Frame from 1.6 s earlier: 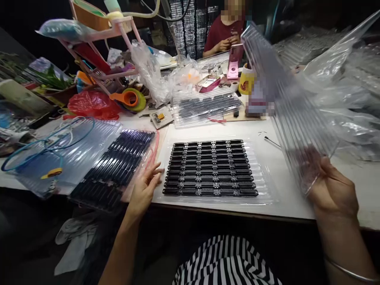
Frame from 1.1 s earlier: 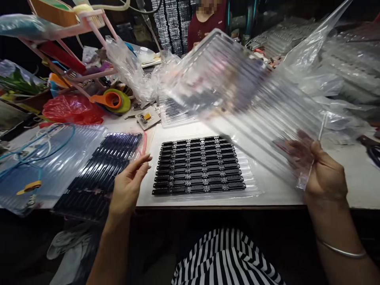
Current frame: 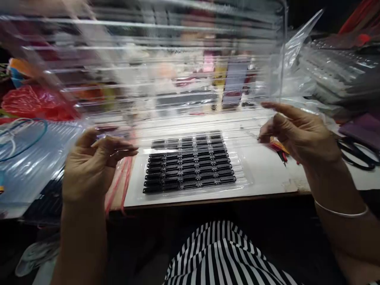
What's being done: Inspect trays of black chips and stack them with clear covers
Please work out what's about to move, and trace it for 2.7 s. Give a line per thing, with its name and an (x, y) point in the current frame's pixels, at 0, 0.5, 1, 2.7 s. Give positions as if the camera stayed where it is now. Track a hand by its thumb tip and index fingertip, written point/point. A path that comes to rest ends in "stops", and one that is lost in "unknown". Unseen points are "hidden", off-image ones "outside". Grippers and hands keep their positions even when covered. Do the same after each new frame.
clear ribbed plastic cover: (166, 67) (196, 164) (190, 164) (191, 166)
left hand: (115, 137)/(114, 130) (138, 180)/(140, 172) (166, 164)/(158, 147) unknown
right hand: (275, 117)/(262, 104) (245, 167)/(241, 151) (209, 161)/(206, 141) (230, 142)/(237, 151)

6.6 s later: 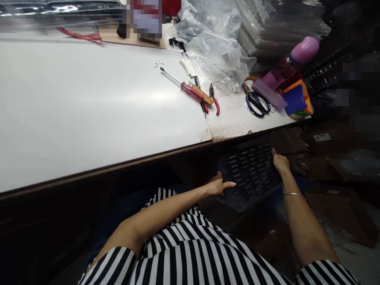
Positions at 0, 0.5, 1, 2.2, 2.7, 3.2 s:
left hand: (235, 182)/(225, 176) (171, 191)/(167, 184) unknown

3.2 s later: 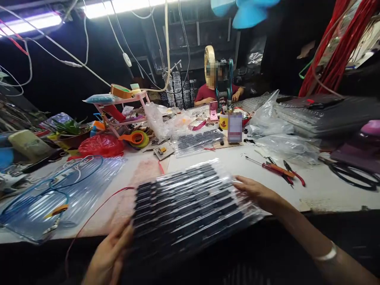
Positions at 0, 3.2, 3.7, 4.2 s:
clear tray of black chips: (187, 212) (217, 187) stops
clear ribbed plastic cover: (189, 209) (217, 185) stops
small white card with yellow piece: (163, 150) (150, 140) hidden hidden
left hand: (135, 230)/(133, 218) (144, 138)/(144, 139) (137, 125)/(137, 125) (153, 155)/(154, 154)

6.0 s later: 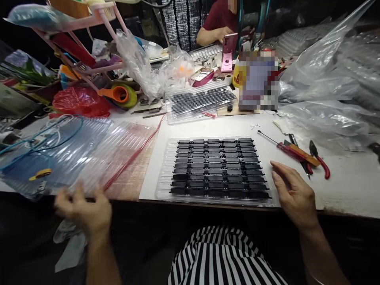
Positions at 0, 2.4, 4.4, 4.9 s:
clear tray of black chips: (217, 168) (222, 183) (205, 178) (206, 180)
left hand: (108, 186)/(92, 177) (147, 168)/(158, 163) (150, 177)/(149, 155) (148, 175)/(149, 155)
right hand: (273, 174)/(270, 162) (275, 172)/(268, 170) (256, 167)/(250, 161) unknown

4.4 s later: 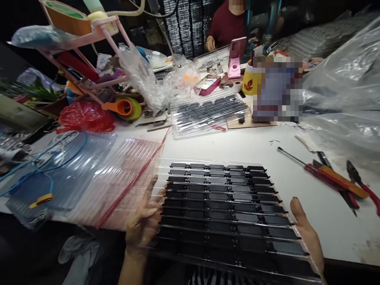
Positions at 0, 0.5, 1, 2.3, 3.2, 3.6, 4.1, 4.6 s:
left hand: (157, 208)/(155, 178) (155, 206)/(155, 178) (154, 203)/(156, 178) (152, 194)/(155, 178) (154, 194)/(159, 177) stops

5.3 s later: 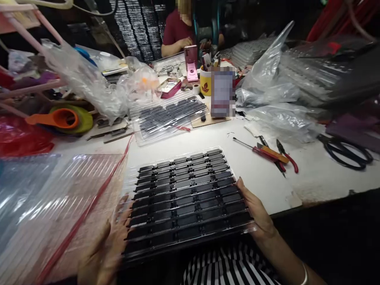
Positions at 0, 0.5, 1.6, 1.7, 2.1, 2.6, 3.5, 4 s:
clear tray of black chips: (184, 199) (183, 200) (186, 196) (186, 195) (188, 192) (191, 196) (187, 188) (183, 185)
left hand: (110, 220)/(122, 197) (115, 216)/(121, 197) (125, 217)/(126, 196) (124, 216)/(126, 196) (124, 216)/(126, 197) (120, 218)/(125, 199) (126, 221)/(124, 195) (132, 222)/(124, 193)
right hand: (234, 178)/(219, 177) (235, 178)/(225, 170) (238, 179)/(224, 171) (237, 179)/(224, 172) (238, 180)/(225, 175) (239, 184)/(236, 182) (238, 181)/(231, 176) (238, 179)/(228, 174)

